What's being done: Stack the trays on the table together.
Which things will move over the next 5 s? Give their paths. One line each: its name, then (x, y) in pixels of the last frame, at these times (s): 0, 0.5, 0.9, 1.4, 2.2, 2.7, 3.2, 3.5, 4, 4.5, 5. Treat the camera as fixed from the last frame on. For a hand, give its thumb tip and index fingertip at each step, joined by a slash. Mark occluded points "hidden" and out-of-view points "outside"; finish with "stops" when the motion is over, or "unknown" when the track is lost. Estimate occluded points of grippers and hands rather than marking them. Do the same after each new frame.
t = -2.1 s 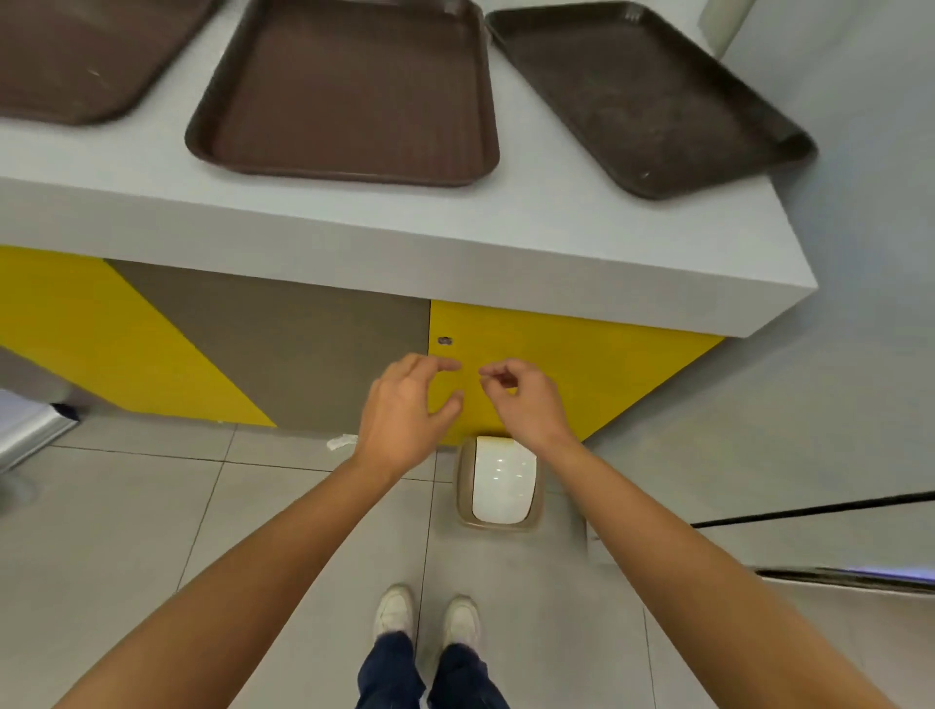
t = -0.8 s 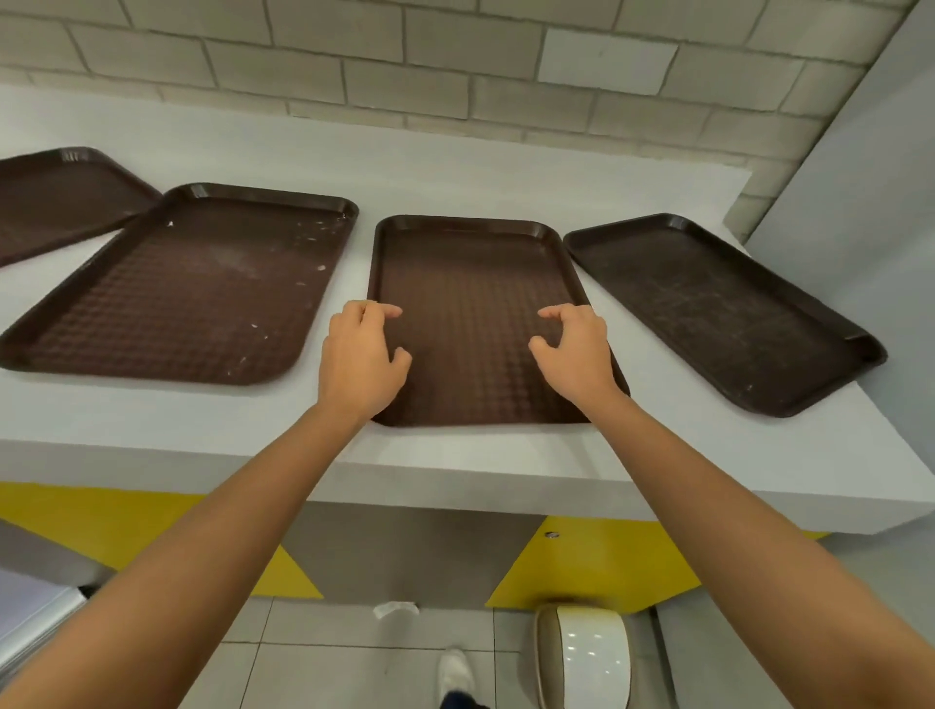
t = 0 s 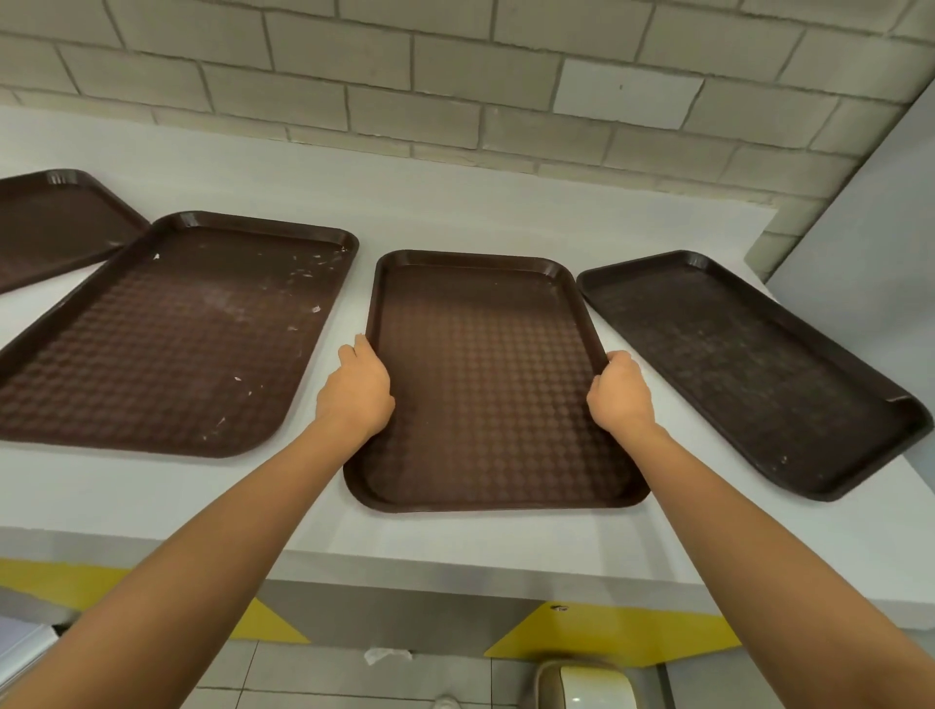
brown plastic tray: (485, 370) (465, 343) (375, 311) (229, 304) (203, 326) (242, 331) (294, 331) (292, 334) (306, 328) stops
brown checkered plastic tray: (47, 227) (47, 227) (47, 227) (47, 227) (47, 227) (47, 227) (47, 227) (47, 227) (47, 227) outside outside
left hand: (369, 384)/(360, 345) (346, 342)/(330, 302) (243, 293)/(229, 270) (90, 274)/(95, 257) (60, 298)/(68, 281) (105, 308)/(109, 285) (165, 307)/(167, 290) (163, 301)/(164, 286) (45, 253)/(56, 242) outside outside
right hand: (598, 375)/(609, 358) (583, 335)/(598, 332) (496, 294)/(511, 299) (354, 287)/(355, 304) (314, 315)/(338, 313) (348, 315)/(371, 308) (397, 319)/(412, 304) (380, 310)/(399, 282) (162, 261)/(172, 240) (6, 271)/(20, 288) (52, 255)/(102, 252)

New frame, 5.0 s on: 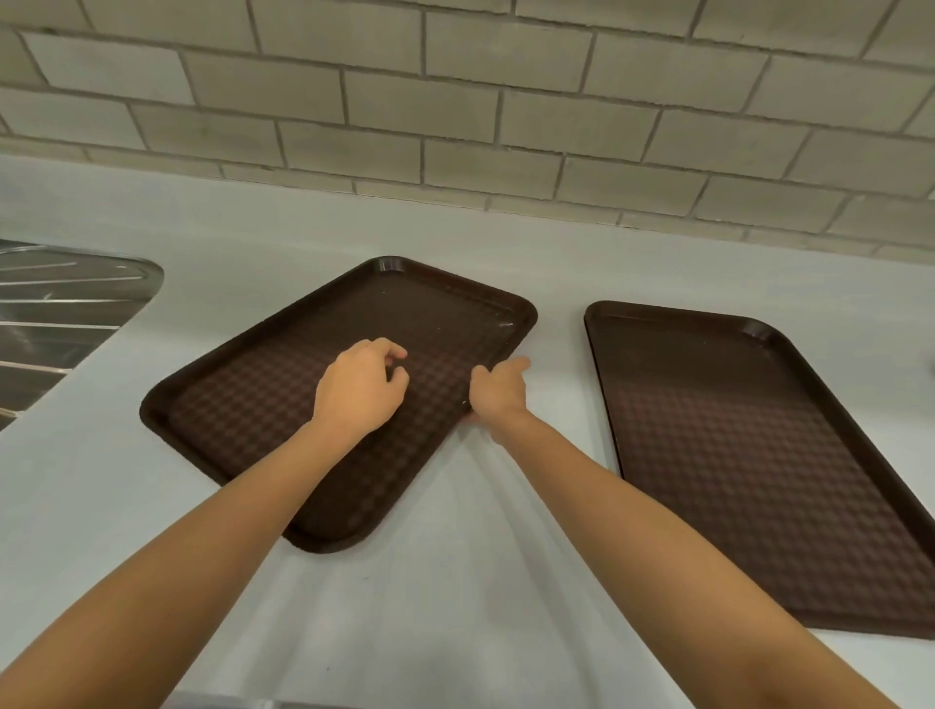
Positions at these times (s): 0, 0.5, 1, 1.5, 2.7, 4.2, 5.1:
brown checkered plastic tray: (351, 387) (468, 389) (624, 407) (670, 426) (665, 436) (557, 423) (557, 423)
left hand: (400, 361)/(402, 344) (445, 348)/(439, 325) (533, 356)/(508, 321) (594, 393)/(573, 392) (627, 410)/(604, 399) outside/(913, 373) outside
right hand: (484, 369)/(508, 359) (618, 331)/(624, 313) (801, 340)/(787, 329) (842, 391)/(819, 390) (864, 435)/(855, 413) outside outside

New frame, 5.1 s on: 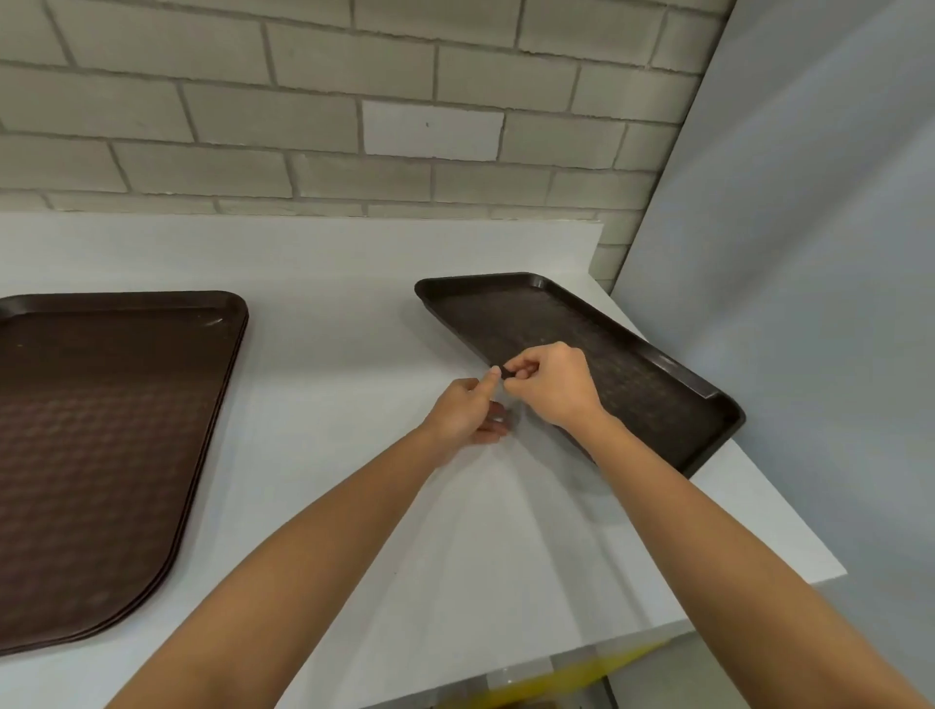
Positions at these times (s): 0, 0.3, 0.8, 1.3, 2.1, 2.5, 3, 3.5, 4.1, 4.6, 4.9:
dark scuffed plastic tray: (584, 358) (565, 368) (424, 380) (109, 422) outside outside outside outside outside outside (185, 419)
left hand: (496, 366)/(497, 388) (478, 365)/(502, 372) (340, 339)/(368, 347) (33, 341)/(74, 359) outside outside outside outside outside outside (96, 387)/(121, 385)
right hand: (508, 378)/(503, 366) (484, 381)/(479, 373) (515, 362)/(527, 339) (379, 377)/(383, 380) (204, 387)/(228, 387) (205, 389)/(219, 386) (207, 391)/(227, 384) (200, 398)/(227, 374) (206, 412)/(238, 419) (301, 403)/(324, 415) (404, 384)/(419, 395)

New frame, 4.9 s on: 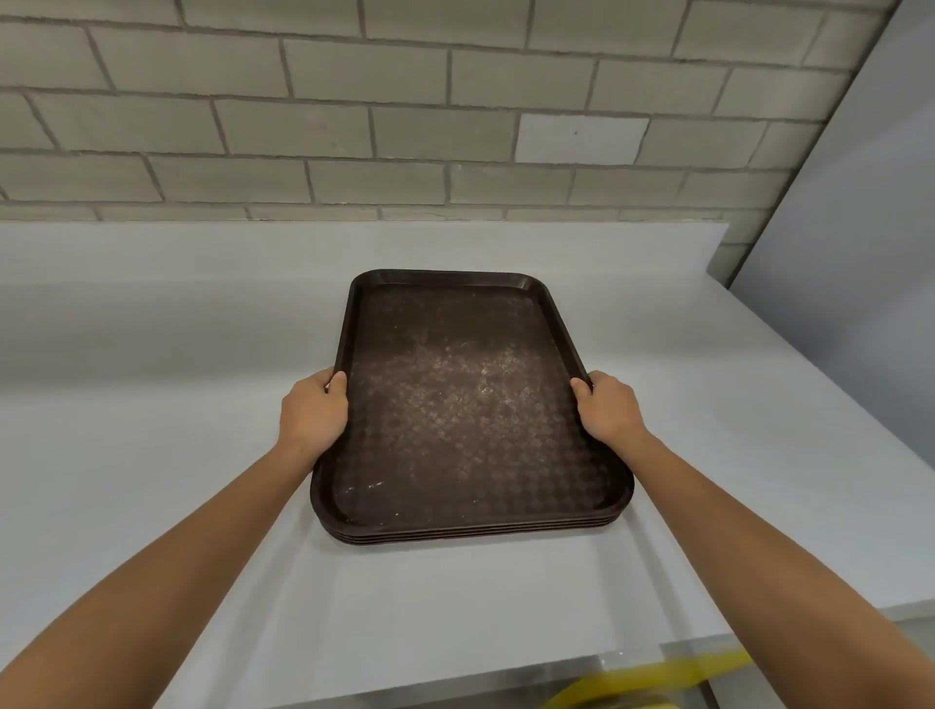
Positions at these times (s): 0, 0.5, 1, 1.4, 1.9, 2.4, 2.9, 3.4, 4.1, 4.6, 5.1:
dark scuffed plastic tray: (460, 395) (606, 386) (670, 376) (683, 366) (690, 358) (692, 346) (694, 345) stops
left hand: (338, 370)/(342, 369) (505, 363)/(497, 362) (576, 354)/(564, 352) (591, 342)/(573, 340) (605, 336)/(586, 333) (612, 323)/(600, 321) (616, 323)/(599, 325) (626, 327)/(607, 328) (632, 333)/(615, 337) (633, 334)/(613, 336) (636, 342)/(614, 341)
right hand: (575, 375)/(580, 385) (713, 369)/(711, 380) (771, 357)/(771, 370) (783, 345)/(786, 354) (794, 338)/(798, 353) (790, 328)/(792, 343) (791, 331)/(799, 350) (798, 331)/(804, 347) (813, 350)/(824, 370) (809, 350)/(820, 368) (816, 355)/(826, 380)

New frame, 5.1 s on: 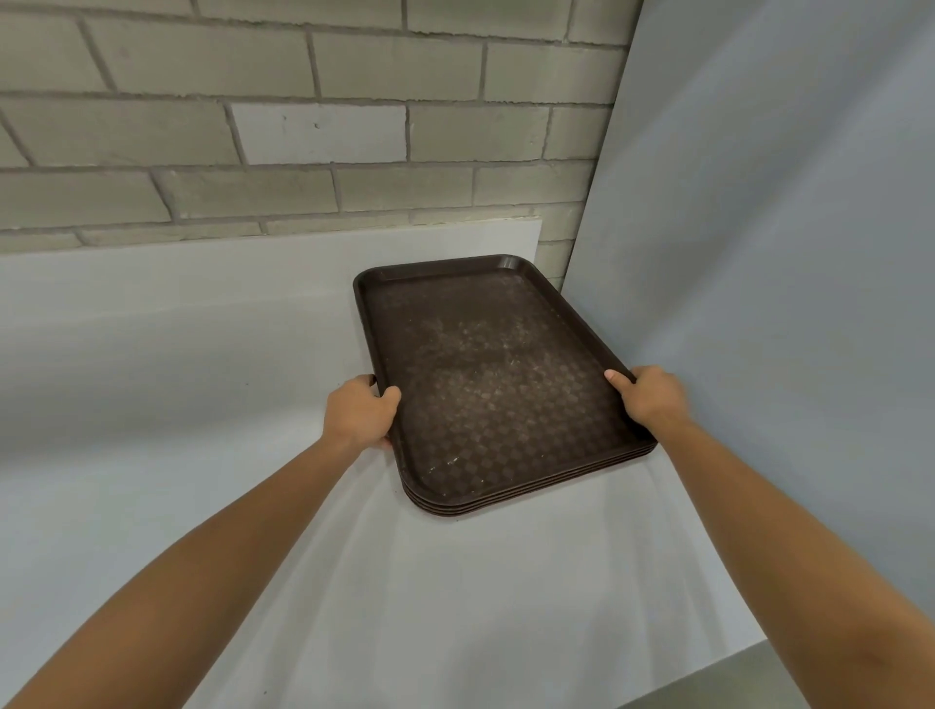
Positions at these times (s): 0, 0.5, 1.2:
right hand: (610, 369)/(627, 393) (611, 369)/(629, 389) (615, 374)/(635, 362)

